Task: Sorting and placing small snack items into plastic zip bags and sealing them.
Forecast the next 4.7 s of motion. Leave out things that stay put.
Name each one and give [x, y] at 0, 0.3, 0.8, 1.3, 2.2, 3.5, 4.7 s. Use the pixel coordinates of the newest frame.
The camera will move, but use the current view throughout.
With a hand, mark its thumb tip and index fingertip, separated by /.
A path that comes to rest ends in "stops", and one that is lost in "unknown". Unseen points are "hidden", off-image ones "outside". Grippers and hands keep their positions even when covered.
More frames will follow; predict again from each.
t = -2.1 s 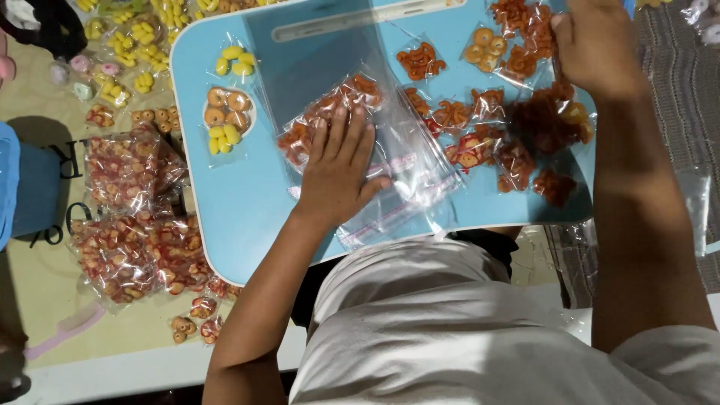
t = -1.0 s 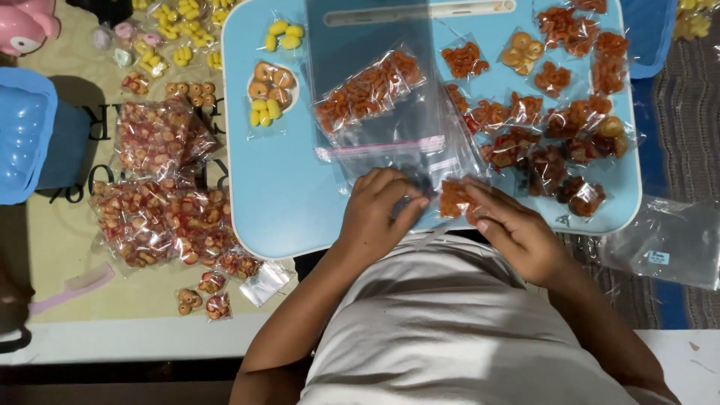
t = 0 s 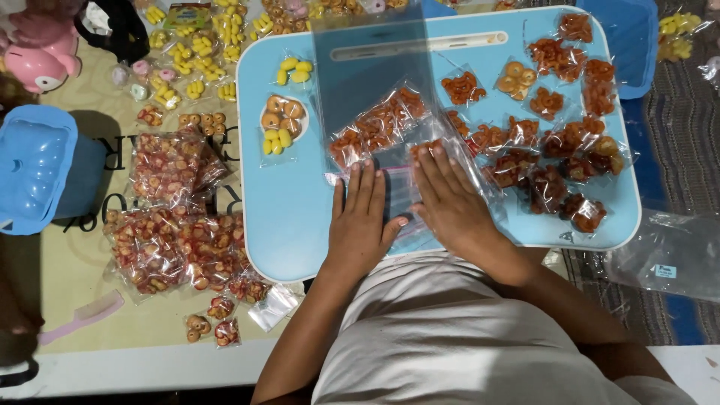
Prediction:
small orange snack packet: [425, 152] [433, 134] [429, 134] [425, 132] [415, 146] [414, 132] [417, 122]
left hand: [406, 217]/[379, 174] [402, 214]/[377, 174] [403, 216]/[375, 175] [402, 215]/[374, 175] [405, 217]/[373, 174] [404, 217]/[381, 176] [415, 211]/[400, 180]
right hand: [411, 208]/[414, 167] [409, 203]/[412, 161] [409, 211]/[409, 167] [413, 204]/[411, 166] [406, 205]/[412, 168] [405, 200]/[423, 150] [509, 84]/[502, 70]

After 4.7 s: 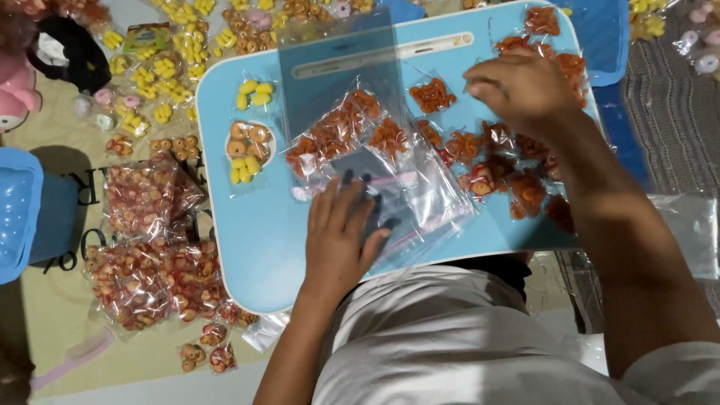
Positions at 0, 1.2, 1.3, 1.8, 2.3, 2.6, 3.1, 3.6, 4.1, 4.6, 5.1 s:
clear zip bag of orange snacks: [374, 169] [361, 169] [355, 164] [359, 169] [367, 173] [372, 175] [369, 171] [369, 169] [374, 173] stops
small orange snack packet: [432, 96] [392, 192] [385, 184] [383, 175] [379, 170] [377, 167] [374, 157] [375, 158] stops
left hand: [388, 230]/[370, 199] [410, 234]/[412, 226] [412, 229]/[411, 217] [419, 228]/[424, 213] [385, 216]/[357, 177] [387, 225]/[356, 178] [387, 223]/[356, 177] [386, 223]/[357, 180] [362, 217]/[346, 178] [419, 251]/[402, 225] [406, 238]/[399, 234]
right hand: [473, 88]/[465, 73] [419, 223]/[405, 179] [412, 217]/[395, 174] [409, 219]/[392, 182] [402, 207]/[387, 169] [395, 196]/[379, 168] [380, 217]/[367, 186] [406, 223]/[386, 195] [554, 65]/[546, 64] [487, 139]/[481, 123] [483, 148]/[479, 148]

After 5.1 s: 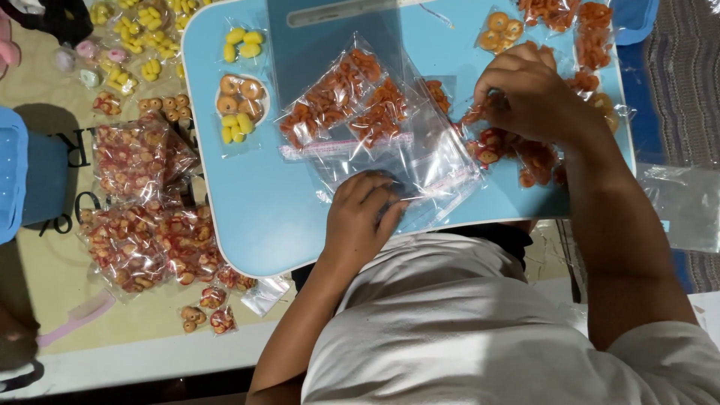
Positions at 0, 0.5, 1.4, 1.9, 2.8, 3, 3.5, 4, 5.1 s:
clear zip bag of orange snacks: [374, 130] [371, 132] [353, 139] [358, 136] [375, 140] [378, 142] [371, 139] [361, 139] [362, 136]
small orange snack packet: [477, 110] [508, 123] [369, 158] [355, 156] [361, 139] stops
small orange snack packet: [543, 56] [543, 56] [543, 56] [543, 56] [543, 56] [543, 56] [539, 107] [404, 188] [340, 152]
left hand: [404, 204]/[397, 200] [404, 201]/[402, 197] [414, 209]/[412, 197] [361, 200]/[345, 175] [367, 181]/[355, 168] [369, 183]/[359, 161] [417, 226]/[402, 209] [410, 211]/[399, 214] [367, 195]/[353, 182]
right hand: [492, 109]/[487, 110] [512, 140]/[534, 109] [406, 189]/[391, 143] [404, 189]/[376, 166] [478, 214]/[452, 194] [553, 70]/[541, 68] [541, 97]/[550, 76] [425, 216]/[408, 194] [365, 194]/[365, 188]

